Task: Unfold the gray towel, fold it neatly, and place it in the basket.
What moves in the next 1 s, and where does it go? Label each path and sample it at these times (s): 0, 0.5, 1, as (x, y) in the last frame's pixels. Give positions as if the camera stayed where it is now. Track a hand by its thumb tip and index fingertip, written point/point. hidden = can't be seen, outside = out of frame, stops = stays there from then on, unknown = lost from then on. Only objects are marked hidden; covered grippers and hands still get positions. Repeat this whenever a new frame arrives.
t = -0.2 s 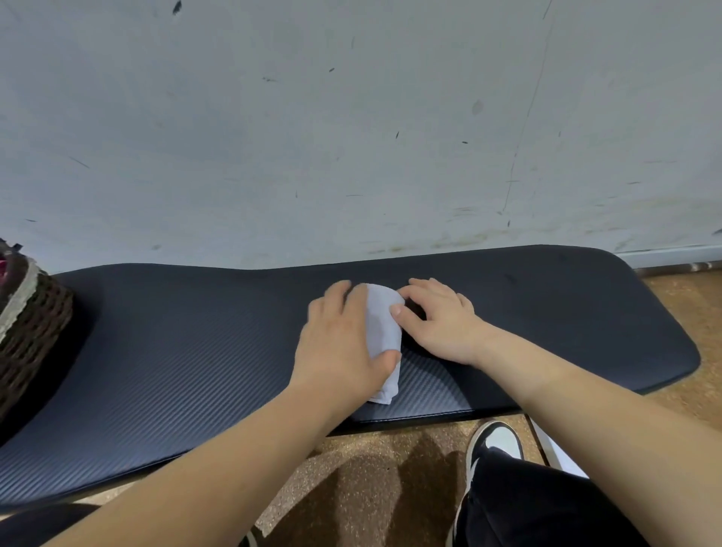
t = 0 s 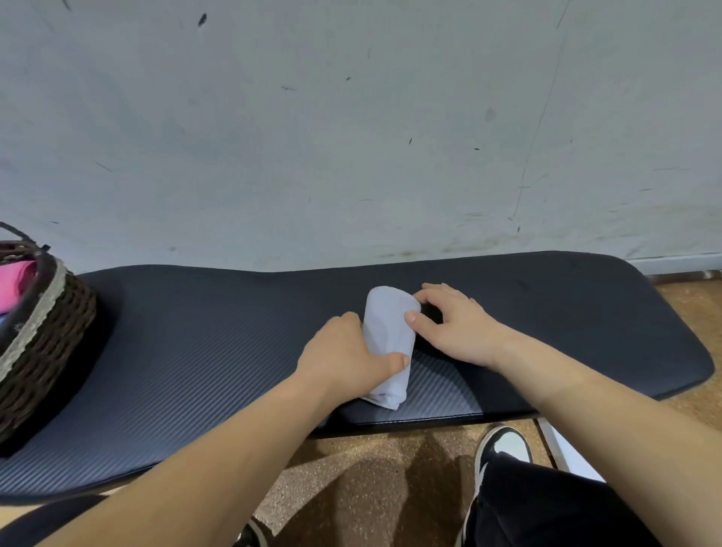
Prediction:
folded gray towel: (388, 344) (240, 336) outside
left hand: (403, 354)/(365, 341) (226, 365)/(202, 324) outside
right hand: (408, 314)/(403, 306) (288, 340)/(274, 304) outside

